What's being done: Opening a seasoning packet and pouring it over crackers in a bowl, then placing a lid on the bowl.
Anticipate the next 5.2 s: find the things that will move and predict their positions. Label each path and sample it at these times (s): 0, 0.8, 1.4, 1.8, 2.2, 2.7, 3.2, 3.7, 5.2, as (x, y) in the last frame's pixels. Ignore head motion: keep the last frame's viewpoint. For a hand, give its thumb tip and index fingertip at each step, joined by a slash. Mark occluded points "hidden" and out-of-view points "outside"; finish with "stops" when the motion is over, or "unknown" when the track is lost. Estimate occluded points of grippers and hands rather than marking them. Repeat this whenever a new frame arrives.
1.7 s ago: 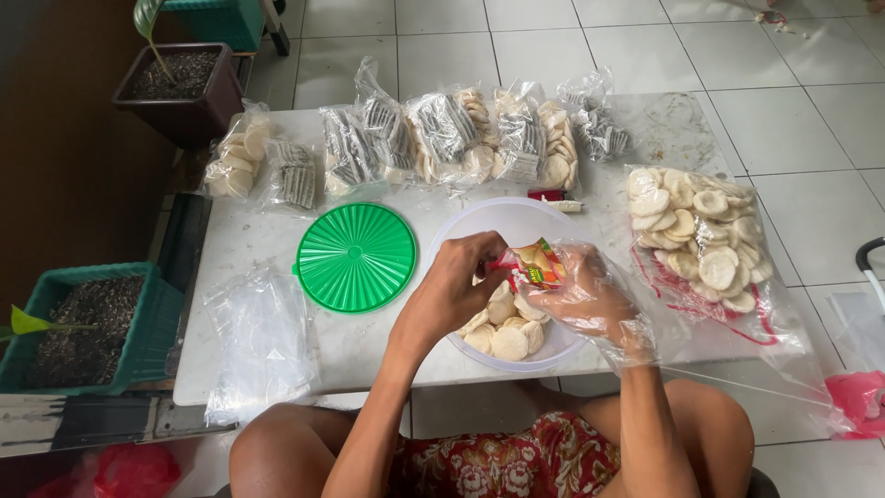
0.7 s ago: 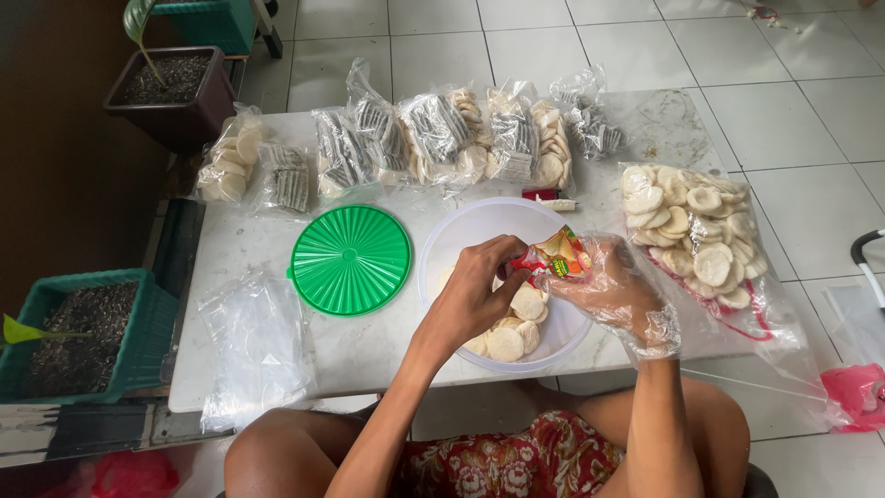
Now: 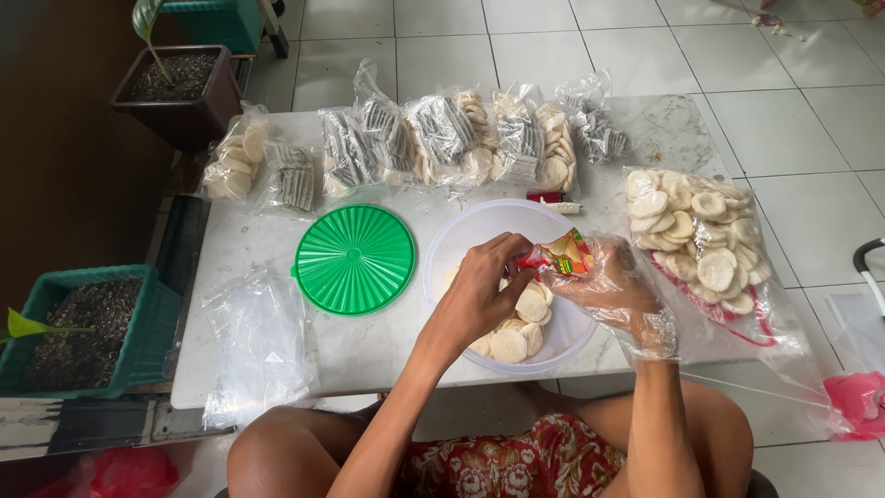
red seasoning packet: (557, 257) (537, 263) (539, 264) (552, 265) stops
left hand: (530, 274)/(532, 264) (508, 281)/(511, 269) (510, 284)/(511, 272) (521, 288)/(523, 275) (524, 283)/(526, 271) (524, 284)/(526, 271) (527, 285)/(527, 273) stops
right hand: (541, 295)/(550, 259) (528, 295)/(557, 272) (531, 306)/(543, 259) (543, 298)/(548, 257) (555, 300)/(552, 266) (561, 295)/(545, 270) (572, 290)/(545, 275) (579, 280)/(542, 274) (599, 272)/(550, 277)

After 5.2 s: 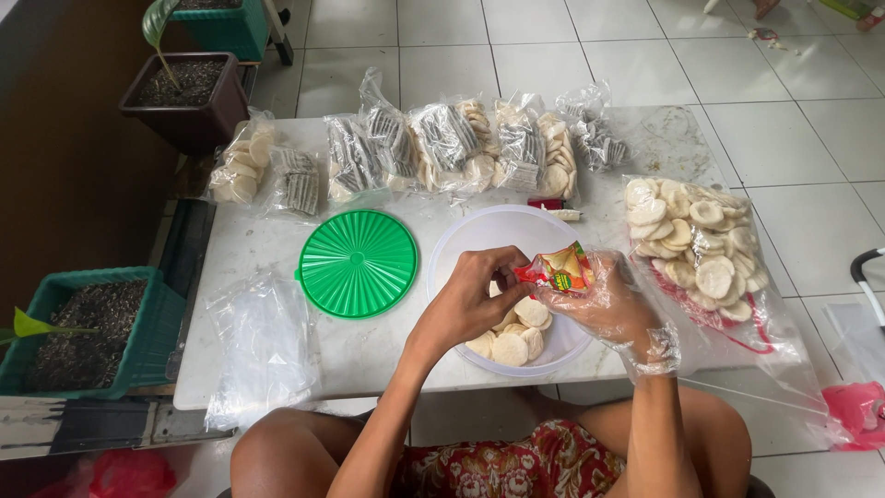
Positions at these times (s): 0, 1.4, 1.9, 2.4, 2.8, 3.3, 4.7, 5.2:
right hand: (600, 277)/(551, 282) (591, 289)/(549, 283) (588, 295)/(547, 286) (586, 303)/(547, 291) (570, 304)/(532, 289) (569, 300)/(533, 282) (567, 313)/(536, 289) (560, 314)/(531, 288)

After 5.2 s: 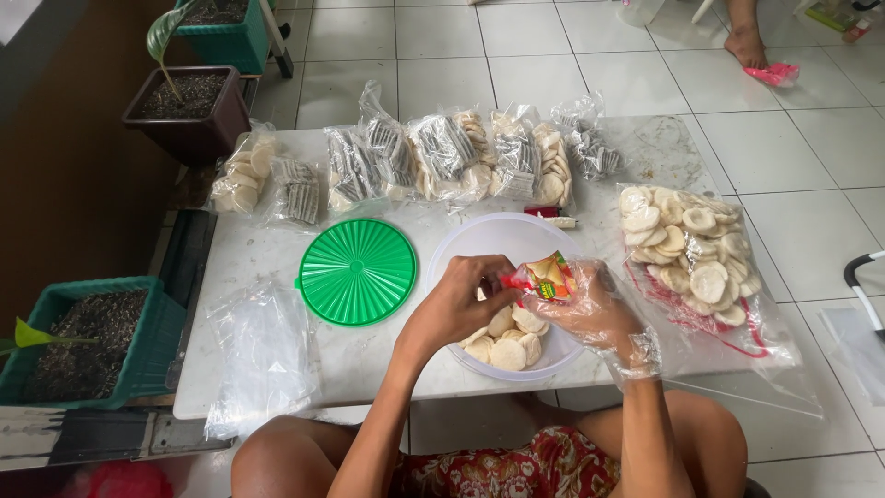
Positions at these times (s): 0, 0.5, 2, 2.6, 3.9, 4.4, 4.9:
red seasoning packet: (543, 279) (550, 271) (546, 276) (545, 275) (523, 276) (545, 272) (542, 282)
left hand: (520, 296)/(516, 291) (524, 290)/(524, 281) (525, 293)/(521, 285) (522, 293)/(518, 285) (497, 297)/(501, 289) (518, 287)/(517, 279) (514, 295)/(513, 285)
right hand: (558, 318)/(528, 293) (558, 313)/(530, 287) (557, 313)/(530, 287) (556, 312)/(529, 286) (551, 301)/(521, 286) (557, 298)/(529, 303) (554, 293)/(524, 299)

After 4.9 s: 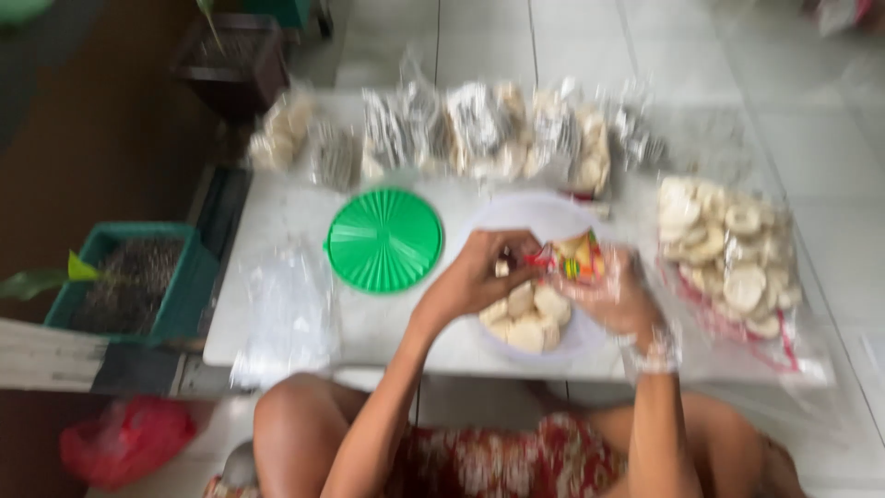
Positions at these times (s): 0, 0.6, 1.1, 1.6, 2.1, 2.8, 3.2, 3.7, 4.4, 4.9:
red seasoning packet: (570, 259) (565, 250) (573, 250) (571, 249) (572, 247) (554, 229) (569, 228) (581, 255) (580, 236) (585, 248)
left hand: (541, 267)/(541, 257) (540, 261)/(537, 250) (543, 267)/(542, 254) (541, 267)/(540, 258) (544, 262)/(541, 253) (527, 241)/(526, 234) (539, 235)/(538, 230) (552, 267)/(551, 258) (552, 249)/(553, 242) (554, 266)/(550, 255)
right hand: (580, 272)/(548, 274) (586, 276)/(547, 274) (593, 276)/(547, 272) (605, 278)/(553, 274) (627, 276)/(563, 277) (580, 258)/(536, 254) (582, 256)/(546, 254) (598, 281)/(566, 280) (594, 272)/(567, 263) (580, 275)/(574, 262)

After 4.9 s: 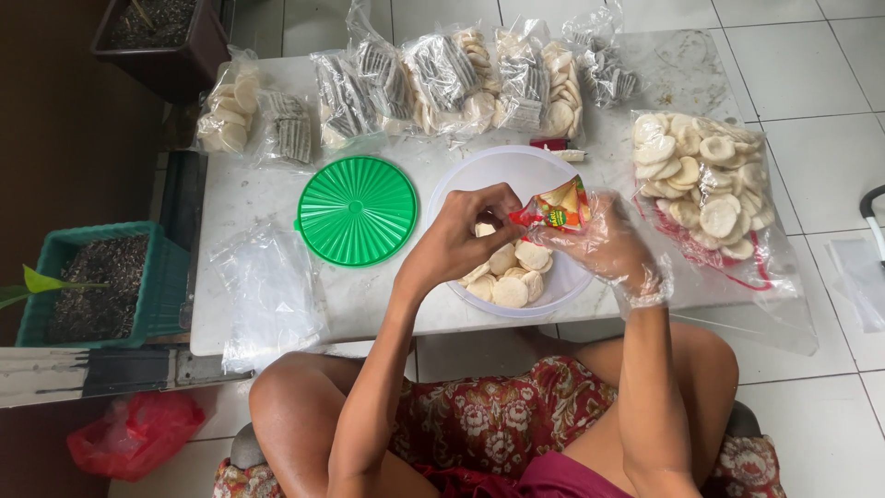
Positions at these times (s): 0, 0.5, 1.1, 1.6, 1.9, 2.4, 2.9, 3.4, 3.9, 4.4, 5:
red seasoning packet: (555, 208) (541, 193) (536, 186) (522, 217) (530, 223) (521, 213) (485, 169) (445, 135) (438, 148) stops
left hand: (524, 230)/(519, 220) (514, 198)/(522, 179) (516, 192)/(515, 197) (516, 199)/(515, 204) (518, 202)/(520, 207) (507, 195)/(511, 202) (461, 158)/(464, 157) (428, 115)/(437, 120) (391, 128)/(382, 103) (344, 192)/(320, 174) (331, 190)/(308, 187)
right hand: (553, 235)/(546, 223) (552, 217)/(553, 221) (565, 191)/(558, 188) (551, 200)/(553, 197) (546, 194)/(546, 207) (556, 193)/(556, 205) (558, 188)/(563, 189) (530, 205)/(524, 205) (520, 208)/(519, 198) (491, 247)/(486, 240) (372, 224)/(414, 206)

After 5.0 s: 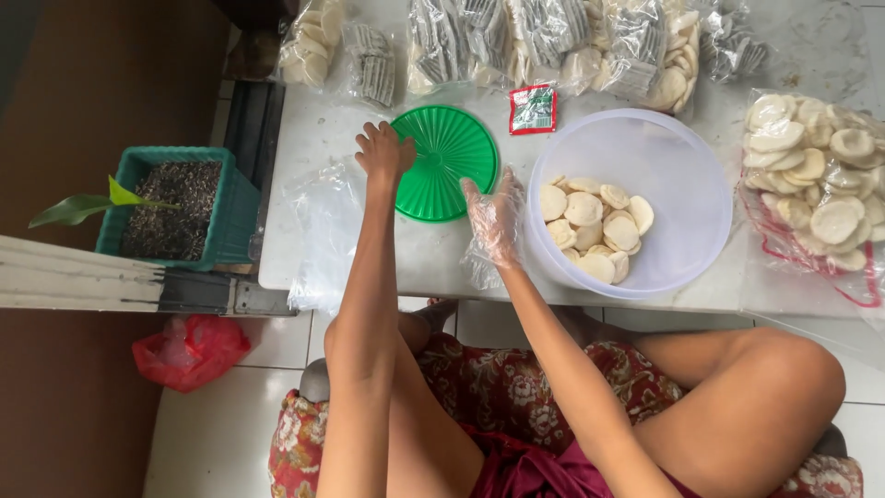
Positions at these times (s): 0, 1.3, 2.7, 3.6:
round green plastic lid: (438, 162) (673, 131) (643, 207) (604, 204)
left hand: (412, 141)/(388, 135) (491, 103)/(493, 94) (575, 153)/(593, 130) (543, 150)/(517, 175)
right hand: (463, 183)/(507, 170) (802, 154)/(857, 141) (733, 155)/(733, 150) (688, 145)/(689, 167)

